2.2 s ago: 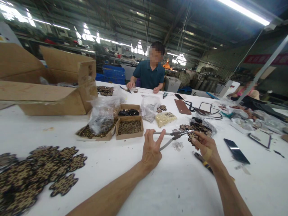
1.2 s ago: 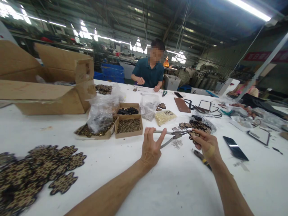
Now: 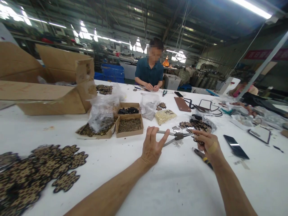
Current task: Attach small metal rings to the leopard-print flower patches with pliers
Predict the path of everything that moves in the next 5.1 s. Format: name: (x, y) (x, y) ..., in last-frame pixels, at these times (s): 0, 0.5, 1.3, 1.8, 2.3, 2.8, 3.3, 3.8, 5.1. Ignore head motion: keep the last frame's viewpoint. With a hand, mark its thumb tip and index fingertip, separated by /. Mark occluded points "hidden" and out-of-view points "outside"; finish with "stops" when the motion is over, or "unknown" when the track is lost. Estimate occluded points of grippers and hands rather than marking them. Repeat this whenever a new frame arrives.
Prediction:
grey-handled long-nose pliers: (176, 136) (178, 139) (181, 145) (180, 144) (180, 144) (181, 142) (179, 143) (185, 166) (185, 165)
leopard-print flower patch: (198, 139) (199, 144) (202, 148) (201, 146) (201, 146) (203, 145) (207, 144) (191, 145) (173, 159)
left hand: (158, 140)/(169, 131) (158, 141)/(171, 132) (165, 153)/(170, 151) (167, 153)/(171, 153) (165, 153)/(177, 144) (167, 153)/(175, 150) (165, 154)/(172, 153) (180, 167)/(179, 158) (177, 153)/(176, 153)
right hand: (196, 136)/(193, 132) (196, 138)/(194, 136) (196, 142)/(197, 144) (196, 140)/(195, 141) (197, 139)/(196, 141) (198, 139)/(197, 139) (203, 138)/(201, 138) (189, 137)/(187, 138) (178, 149)/(178, 151)

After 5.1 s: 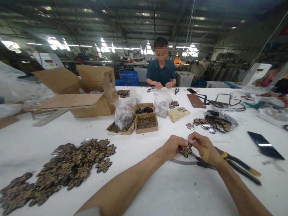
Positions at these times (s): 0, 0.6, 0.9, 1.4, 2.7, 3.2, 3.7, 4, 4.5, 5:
leopard-print flower patch: (185, 150) (182, 146) (182, 147) (181, 142) hidden (181, 138) (185, 134) (187, 135) (188, 133) (184, 140)
left hand: (190, 145)/(188, 145) (186, 141)/(186, 143) (186, 142)/(188, 144) (185, 138)/(186, 140) unknown
right hand: (190, 141)/(191, 143) (192, 138)/(191, 138) (189, 141)/(188, 143) (186, 136)/(186, 139) (208, 135)/(208, 136) (189, 135)/(189, 134) (193, 131)/(192, 132) (195, 132)/(194, 131) (194, 132)/(193, 131) (201, 133)/(200, 133)

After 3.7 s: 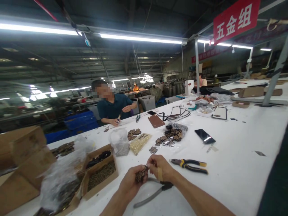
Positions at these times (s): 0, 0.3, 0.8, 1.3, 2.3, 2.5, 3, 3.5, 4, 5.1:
leopard-print flower patch: (141, 175) (145, 173) (146, 171) (145, 181) (141, 176) (142, 174) (143, 175) (143, 178) (143, 185) (147, 190)
left hand: (145, 167)/(146, 170) (148, 166)/(149, 168) (148, 167)/(149, 167) (146, 174)/(147, 177) (144, 169)/(145, 173) (146, 168)/(146, 172) (147, 167)/(147, 171) (146, 173)/(146, 177) (145, 179)/(147, 181) (149, 183)/(152, 182)
right hand: (149, 166)/(148, 167) (151, 165)/(151, 165) (151, 165)/(150, 165) (160, 162)/(161, 161) (158, 168)/(157, 168) (160, 167)/(159, 166) (159, 169)/(159, 165) (154, 166)/(156, 165) (150, 174)/(153, 172) (151, 177)/(154, 175)

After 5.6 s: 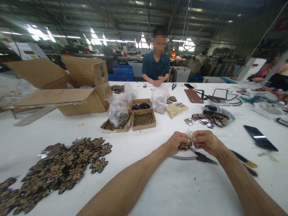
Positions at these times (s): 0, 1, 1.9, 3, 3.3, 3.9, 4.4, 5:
left hand: (190, 142)/(190, 143) (190, 142)/(189, 143) (190, 144)/(191, 143) (188, 141)/(188, 143) (187, 140)/(188, 142) (186, 138)/(187, 139) (185, 139)/(185, 140) (184, 138)/(185, 140)
right hand: (194, 141)/(194, 139) (195, 142)/(192, 140) (194, 143)/(193, 141) (191, 143)/(192, 144) (190, 140)/(192, 143) (190, 137)/(191, 140) stops

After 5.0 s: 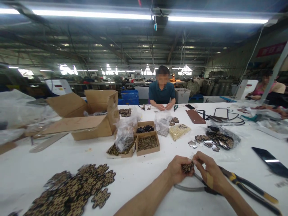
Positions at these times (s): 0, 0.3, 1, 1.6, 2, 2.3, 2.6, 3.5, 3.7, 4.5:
leopard-print flower patch: (188, 167) (188, 169) (188, 169) (188, 170) (188, 170) (187, 170) (188, 170) (191, 158) (191, 157) (214, 144)
left hand: (191, 163)/(192, 165) (191, 164)/(192, 165) (190, 166)/(191, 167) (191, 165)/(190, 166) (190, 166)/(190, 167) (190, 166)/(190, 167) (191, 166)/(190, 167) (195, 155)/(195, 158) (196, 153)/(195, 156) (218, 142)/(216, 143)
right hand: (195, 162)/(198, 167) (195, 162)/(197, 167) (196, 164)/(198, 168) (196, 164)/(198, 168) (195, 164)/(197, 168) (195, 164)/(197, 168) (196, 164)/(197, 168) (198, 154)/(198, 155) (200, 152)/(200, 153) (221, 142)/(222, 142)

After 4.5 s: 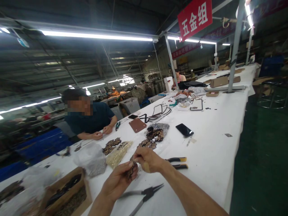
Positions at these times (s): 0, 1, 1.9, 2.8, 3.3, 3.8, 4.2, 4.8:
leopard-print flower patch: (131, 170) (136, 180) hidden (116, 175) (110, 174) (111, 175) stops
yellow-and-black pliers: (172, 163) (174, 171) (159, 157) (151, 159) (149, 157) (149, 158) (147, 159) (149, 157)
left hand: (134, 165)/(135, 165) (137, 174)/(138, 175) unknown
right hand: (139, 161)/(137, 162) (171, 177)/(170, 168) (148, 160)/(146, 158) (141, 170)/(141, 158) (144, 166)/(139, 154) (144, 166)/(138, 154) (144, 166)/(135, 155) (147, 164)/(136, 154)

